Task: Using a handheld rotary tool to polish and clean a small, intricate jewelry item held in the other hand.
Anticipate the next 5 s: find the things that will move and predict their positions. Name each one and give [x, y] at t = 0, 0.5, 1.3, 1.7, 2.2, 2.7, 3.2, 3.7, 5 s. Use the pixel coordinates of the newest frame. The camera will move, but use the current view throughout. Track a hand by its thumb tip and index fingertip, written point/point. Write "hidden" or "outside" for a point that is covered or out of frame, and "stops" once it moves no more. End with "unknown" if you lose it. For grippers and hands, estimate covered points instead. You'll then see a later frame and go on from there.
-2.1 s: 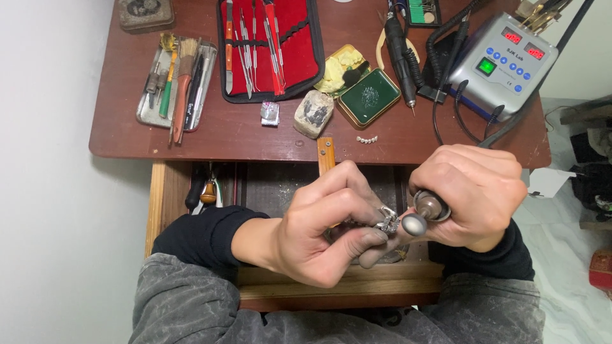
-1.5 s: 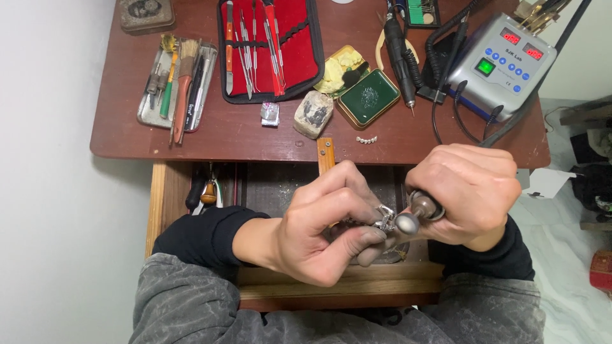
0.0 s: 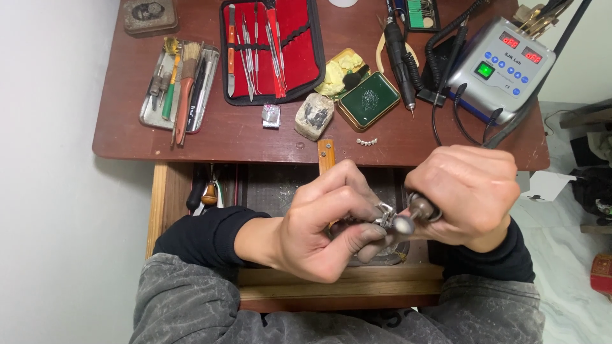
ornate silver ring: [385, 216] [385, 216] [385, 214] [384, 212] [387, 216] [368, 158] [351, 121] [321, 112] [384, 195]
metal rotary tool with polishing wheel: [423, 207] [422, 209] [427, 197] [430, 200] [428, 203] [440, 162] [397, 103] [381, 123] [438, 187]
left hand: [376, 225]/[373, 220] [374, 225]/[372, 220] [375, 223]/[374, 218] [375, 221]/[376, 214] [378, 228]/[376, 220] [364, 178]/[371, 161] [350, 141]/[353, 126] [322, 129]/[316, 117] [380, 208]/[381, 196]
right hand: [393, 226]/[416, 187] [398, 224]/[413, 190] [386, 233]/[418, 183] [386, 235]/[420, 184] [389, 239]/[415, 186] [382, 179]/[426, 157] [376, 116]/[377, 91] [363, 128]/[357, 116] [375, 231]/[427, 173]

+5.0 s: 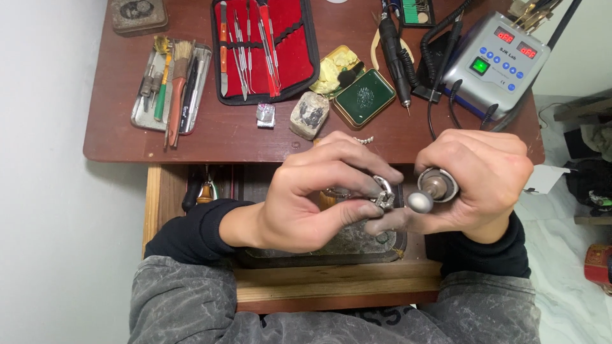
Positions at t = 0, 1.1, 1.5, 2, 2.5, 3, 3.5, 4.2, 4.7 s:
ornate silver ring: [383, 194] [378, 202] [376, 201] [378, 202] [376, 197] [375, 198] [374, 197] [372, 190] [373, 192]
metal rotary tool with polishing wheel: [437, 184] [417, 193] [415, 195] [415, 198] [420, 189] [414, 194] [414, 192] [411, 186] [409, 190]
left hand: [380, 208]/[380, 194] [376, 213]/[374, 203] [377, 211]/[372, 200] [379, 214]/[375, 203] [379, 209]/[371, 198] stops
right hand: [374, 230]/[426, 170] [382, 230]/[411, 181] [382, 228]/[410, 183] [380, 229]/[408, 186] [382, 222]/[411, 175] [383, 223]/[408, 179] [382, 223]/[407, 177] [373, 214]/[404, 177] [379, 221]/[403, 178]

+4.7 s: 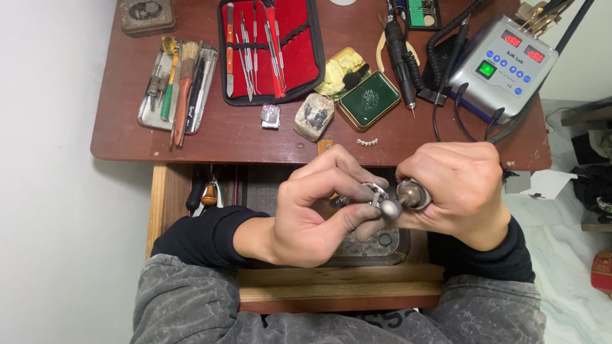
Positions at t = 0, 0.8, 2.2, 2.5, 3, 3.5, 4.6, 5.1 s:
ornate silver ring: [376, 195] [379, 202] [379, 205] [382, 210] [385, 218] [384, 218] [315, 117] [307, 106]
metal rotary tool with polishing wheel: [412, 193] [416, 199] [419, 197] [418, 208] [431, 207] [423, 209] [389, 124] [381, 121]
left hand: [376, 205]/[372, 198] [380, 214]/[376, 207] [379, 218]/[376, 208] [379, 223]/[377, 213] [383, 229]/[380, 218] [380, 230]/[378, 219] [314, 135]/[315, 121] [308, 127]/[303, 115]
right hand: [381, 224]/[406, 181] [384, 230]/[410, 187] [385, 231]/[413, 184] [387, 235]/[411, 191] [397, 234]/[420, 190] [390, 238]/[412, 191] [366, 125]/[369, 125] [365, 121]/[359, 109]

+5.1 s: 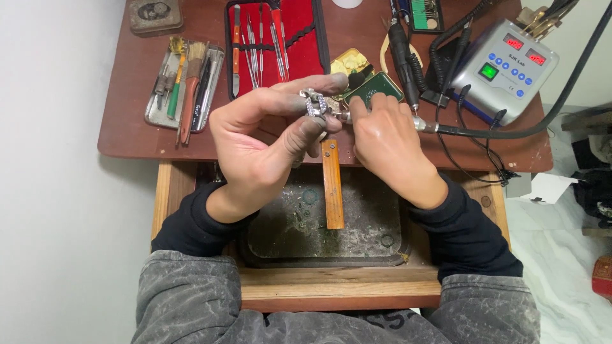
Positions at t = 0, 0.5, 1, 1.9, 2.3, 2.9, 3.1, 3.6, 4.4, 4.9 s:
ornate silver ring: [315, 104] [362, 127] [391, 173] [388, 177] [390, 188] [391, 191] [390, 190] [390, 197] stops
metal rotary tool with polishing wheel: [384, 122] [420, 94] [448, 185] [427, 182] [421, 184] [420, 188] [419, 188] [421, 188] [419, 197] [424, 195]
left hand: [316, 124]/[311, 113] [356, 144]/[361, 132] [387, 185]/[390, 179] [385, 184]/[382, 176] [386, 195]/[386, 186] [386, 200]/[387, 193] [385, 199]/[387, 191] [385, 201]/[388, 197] [388, 202]/[389, 196] [390, 206]/[390, 200]
right hand: [369, 122]/[362, 110] [411, 104]/[408, 73] [389, 198]/[433, 174] [364, 221]/[419, 173] [367, 226]/[416, 177] [376, 217]/[415, 180] [381, 223]/[412, 180] [377, 225]/[414, 182] [381, 227]/[415, 188] [384, 227]/[419, 187]

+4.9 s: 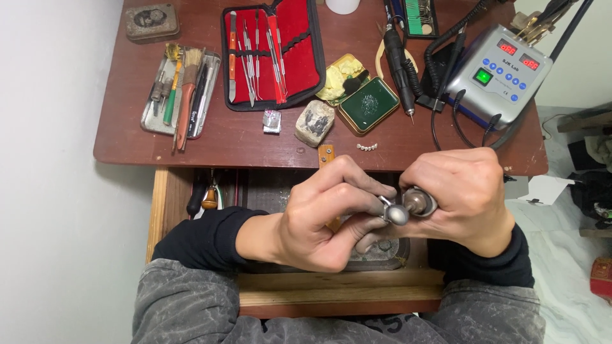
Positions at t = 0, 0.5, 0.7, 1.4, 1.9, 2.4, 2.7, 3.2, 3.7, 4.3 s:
ornate silver ring: [385, 207] [392, 186] [405, 185] [391, 200] [385, 181] [385, 200] [383, 209] [383, 212] stops
metal rotary tool with polishing wheel: [418, 202] [449, 224] [457, 223] [439, 233] [453, 206] [429, 197] [421, 202] [418, 209] stops
left hand: [383, 213]/[384, 208] [377, 196]/[388, 184] [377, 207]/[398, 185] [388, 213]/[386, 194] [378, 190]/[381, 180] [382, 210]/[384, 198] [379, 212]/[381, 204] [379, 211]/[380, 208] [384, 214]/[387, 213] [382, 213]/[384, 212]
right hand: [378, 234]/[413, 194] [387, 210]/[404, 186] [398, 206]/[413, 176] [398, 215]/[399, 181] [394, 184]/[415, 178] [365, 252]/[421, 183] [377, 215]/[415, 188] [378, 235]/[411, 196] [377, 241]/[414, 197] [379, 235]/[413, 200]

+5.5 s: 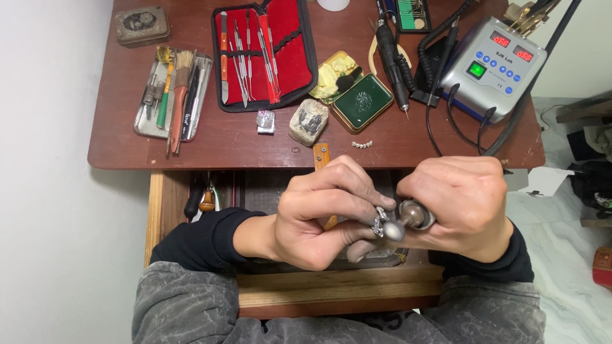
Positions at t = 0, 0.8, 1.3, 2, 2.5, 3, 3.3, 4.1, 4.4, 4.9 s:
ornate silver ring: [380, 222] [379, 221] [380, 228] [381, 227] [379, 226] [378, 225] [379, 227] [377, 225] [378, 209] [382, 208]
metal rotary tool with polishing wheel: [415, 214] [417, 207] [421, 212] [416, 219] [414, 220] [419, 211] [425, 216] [426, 214] [444, 218] [441, 224]
left hand: [381, 226]/[380, 218] [377, 222]/[377, 217] [377, 234]/[380, 223] [379, 230]/[380, 222] [379, 234]/[380, 221] [375, 231]/[376, 221] [377, 236]/[379, 222] [375, 225]/[375, 219] [368, 219]/[377, 204] [369, 213]/[378, 205]
right hand: [374, 233]/[409, 202] [380, 235]/[411, 195] [372, 243]/[411, 198] [378, 240]/[413, 208] [373, 242]/[408, 208] [371, 238]/[410, 196] [373, 237]/[414, 199] [390, 228]/[415, 197] [384, 211]/[391, 180] [379, 222]/[387, 193]

